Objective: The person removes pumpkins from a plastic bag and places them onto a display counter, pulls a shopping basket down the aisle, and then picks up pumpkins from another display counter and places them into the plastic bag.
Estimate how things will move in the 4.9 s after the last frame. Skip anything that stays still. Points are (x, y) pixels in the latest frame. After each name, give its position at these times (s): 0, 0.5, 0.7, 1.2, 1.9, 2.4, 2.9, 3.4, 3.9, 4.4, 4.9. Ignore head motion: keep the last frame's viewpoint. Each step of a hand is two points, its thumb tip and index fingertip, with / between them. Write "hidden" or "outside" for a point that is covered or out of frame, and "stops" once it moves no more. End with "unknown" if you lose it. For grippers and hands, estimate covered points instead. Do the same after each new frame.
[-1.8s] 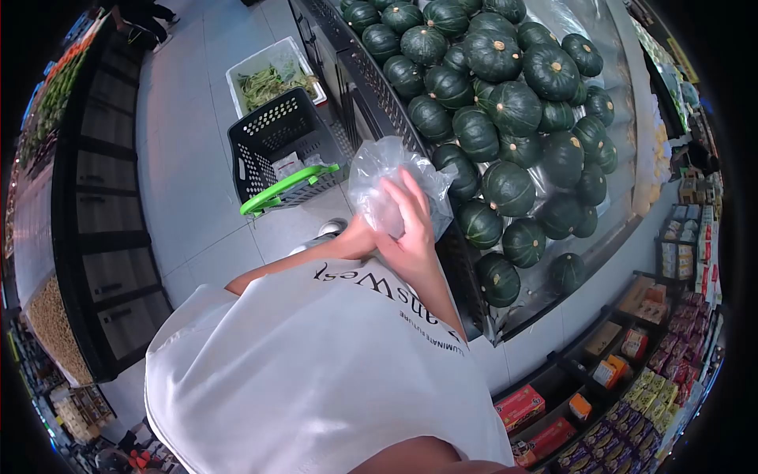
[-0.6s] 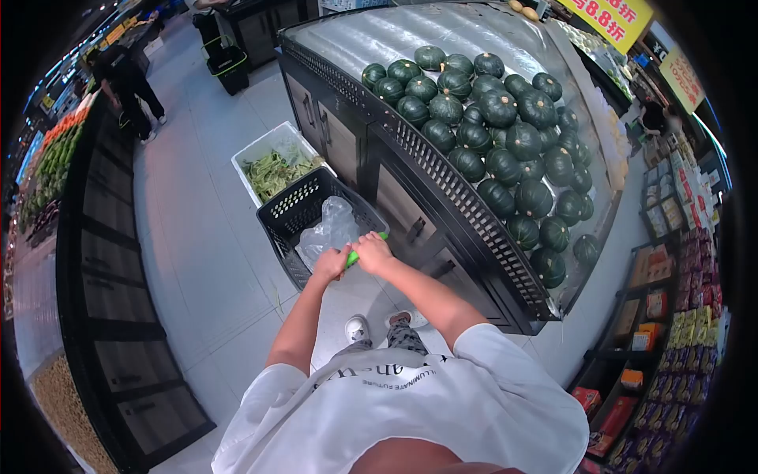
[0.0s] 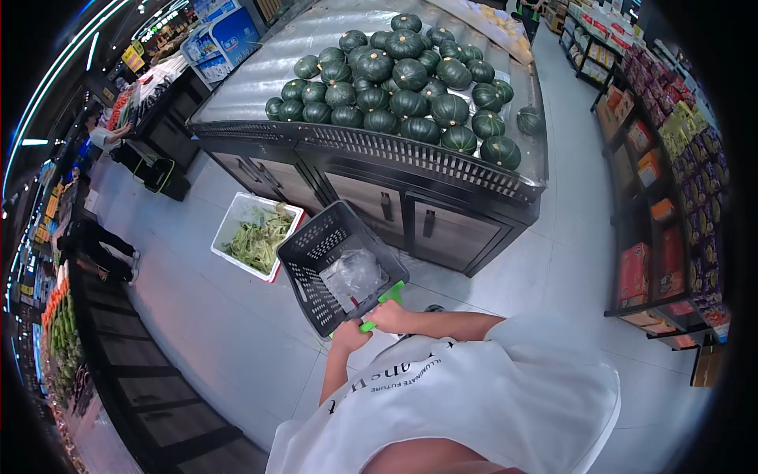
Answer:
black shopping basket with green handle: (341, 268) (382, 328) (393, 350) (370, 370) (355, 396) (435, 391) (524, 390) (582, 356) (598, 293) (613, 240) (624, 187)
left hand: (369, 335)/(362, 328) (397, 382)/(390, 374) (414, 411)/(407, 403) (351, 429)/(350, 422) (287, 362)/(298, 351) (354, 344)/(369, 336) (437, 370)/(442, 362) (512, 373)/(510, 356) (568, 349)/(568, 335) (607, 296)/(602, 289) (612, 230)/(607, 222)
right hand: (376, 323)/(375, 319) (409, 373)/(409, 369) (421, 401)/(422, 396) (371, 429)/(371, 424) (283, 391)/(291, 384) (343, 375)/(351, 369) (446, 397)/(450, 388) (527, 386)/(524, 378) (575, 360)/(575, 353) (612, 302)/(611, 301) (618, 234)/(617, 233)

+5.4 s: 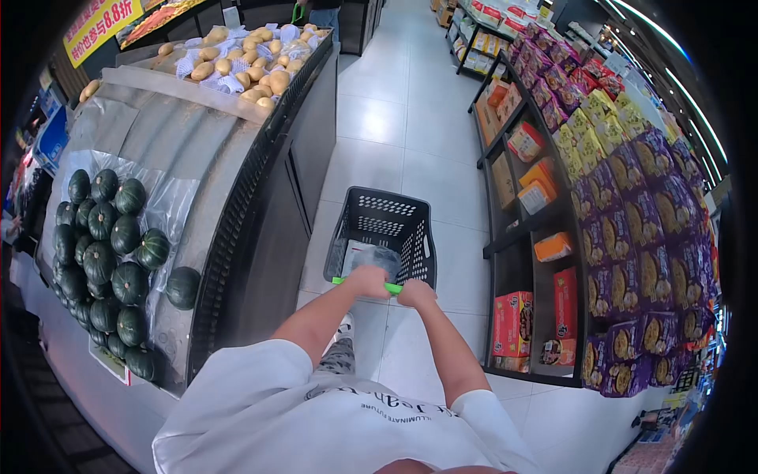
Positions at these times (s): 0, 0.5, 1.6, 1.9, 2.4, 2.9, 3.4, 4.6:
black shopping basket with green handle: (381, 239) (387, 178) (397, 88) (392, 71) (386, 53) (370, 43) (349, 47) (305, 46)
left hand: (383, 297)/(380, 286) (392, 224)/(389, 219) (407, 107)/(402, 108) (406, 89)/(401, 91) (403, 65)/(398, 68) (393, 48)/(388, 51) (380, 37)/(377, 40) (326, 33)/(323, 36)
right hand: (404, 298)/(410, 292) (408, 230)/(411, 231) (417, 113)/(417, 117) (415, 91)/(414, 95) (411, 67)/(410, 69) (398, 49)/(395, 51) (384, 41)/(380, 42) (327, 33)/(326, 35)

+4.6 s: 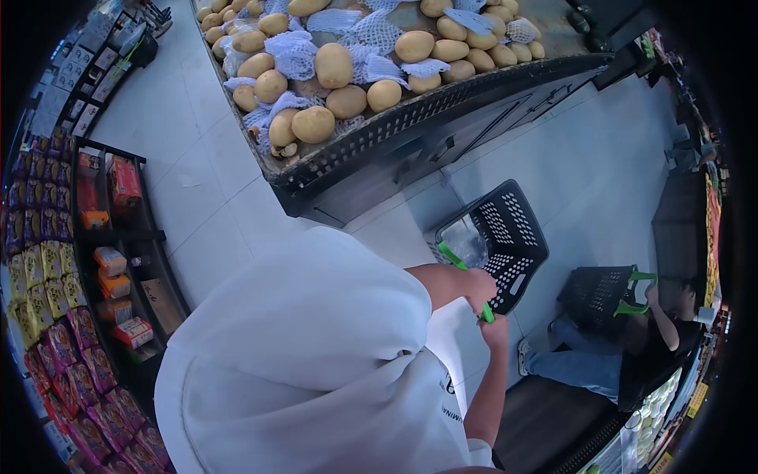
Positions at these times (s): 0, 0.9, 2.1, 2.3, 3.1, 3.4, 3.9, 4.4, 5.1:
black shopping basket with green handle: (489, 246) (546, 191) (588, 151) (588, 148) (588, 141) (588, 139) (592, 141) (581, 147) (581, 147)
left hand: (474, 312)/(476, 300) (564, 225)/(561, 219) (615, 166)/(610, 161) (618, 164)/(613, 160) (617, 155)/(614, 154) (616, 155)/(615, 157) (620, 149)/(615, 161) (593, 149)/(588, 150) (568, 149)/(559, 149)
right hand: (481, 322)/(483, 319) (562, 239)/(564, 241) (614, 180)/(612, 181) (614, 181)/(612, 181) (619, 167)/(617, 168) (621, 168)/(619, 168) (623, 167)/(616, 165) (612, 141)/(604, 141) (563, 155)/(567, 162)

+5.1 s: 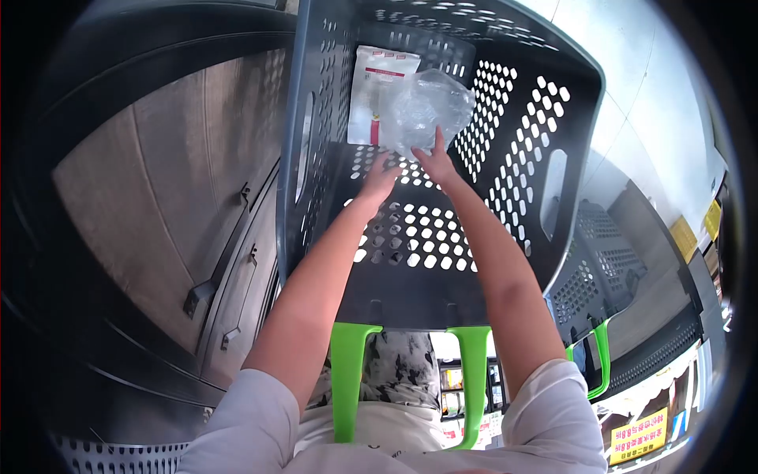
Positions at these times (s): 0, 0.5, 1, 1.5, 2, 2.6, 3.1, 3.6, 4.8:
clear plastic bag: (426, 111) (424, 114) (413, 134) (402, 186) (368, 367) outside outside outside outside
left hand: (402, 170)/(387, 156) (398, 161)/(385, 148) (388, 168)/(381, 155) (349, 262)/(349, 238) outside outside outside outside outside
right hand: (411, 149)/(442, 126) (398, 140)/(407, 124) (389, 219)/(377, 203) (420, 226)/(462, 176) outside unknown

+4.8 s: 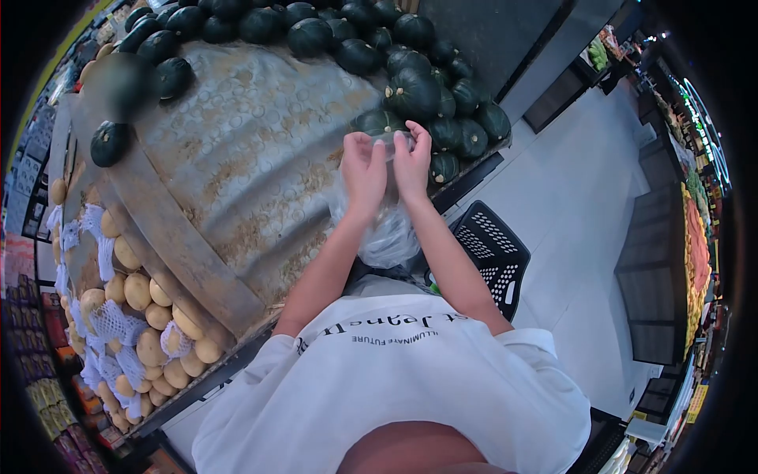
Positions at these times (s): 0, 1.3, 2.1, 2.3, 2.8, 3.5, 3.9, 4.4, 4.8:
green pumpkin with pale stripes: (377, 124) (364, 141) (353, 143) (364, 143) (402, 155) (389, 199) (384, 199) (384, 198) (376, 190)
left hand: (380, 146)/(367, 139) (327, 139)/(359, 126) (316, 138)/(358, 120) (326, 135)/(365, 121) (359, 137)/(370, 120) (366, 174)/(360, 167) (370, 183)/(362, 166) (374, 195)/(362, 173) (387, 209)/(358, 165)
right hand: (397, 132)/(407, 124) (377, 176)/(392, 141) (453, 121)/(472, 87) (401, 126)/(405, 102) (438, 151)/(428, 133) (417, 152)/(399, 156) (406, 156)/(392, 159) (407, 161)/(392, 157) (426, 144)/(397, 151)

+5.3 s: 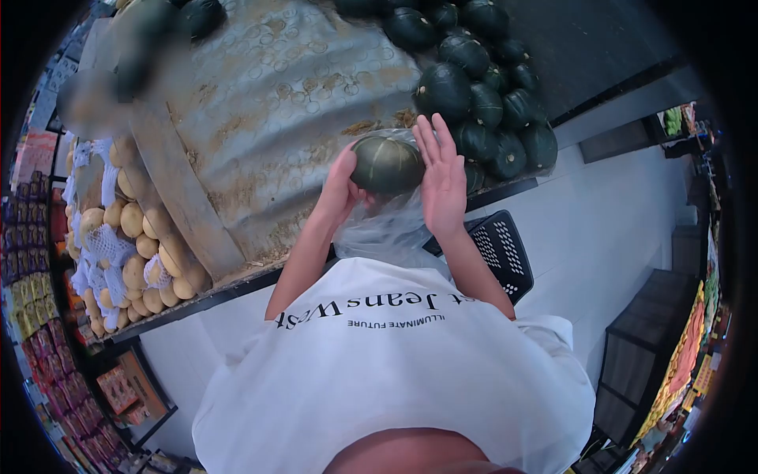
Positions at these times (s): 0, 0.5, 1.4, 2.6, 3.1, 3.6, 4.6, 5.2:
green pumpkin with pale stripes: (386, 165) (376, 166) (378, 172) (399, 196) stops
dark green pumpkin: (443, 92) (443, 92) (443, 92) (443, 92) (443, 94) (386, 131) (427, 129) (434, 144)
left hand: (350, 150)/(373, 147) (323, 147)/(375, 156) (335, 150)/(353, 141) (403, 100)/(385, 82) (421, 72)/(435, 77) (344, 114)/(389, 102) (367, 134)/(318, 77) (333, 108)/(328, 88)
right hand: (461, 154)/(434, 117) (448, 146)/(417, 106) (429, 151)/(394, 140) (451, 121)/(481, 84) (435, 110)/(465, 81) (508, 113)/(531, 73) (470, 116)/(419, 101) (482, 129)/(421, 115)

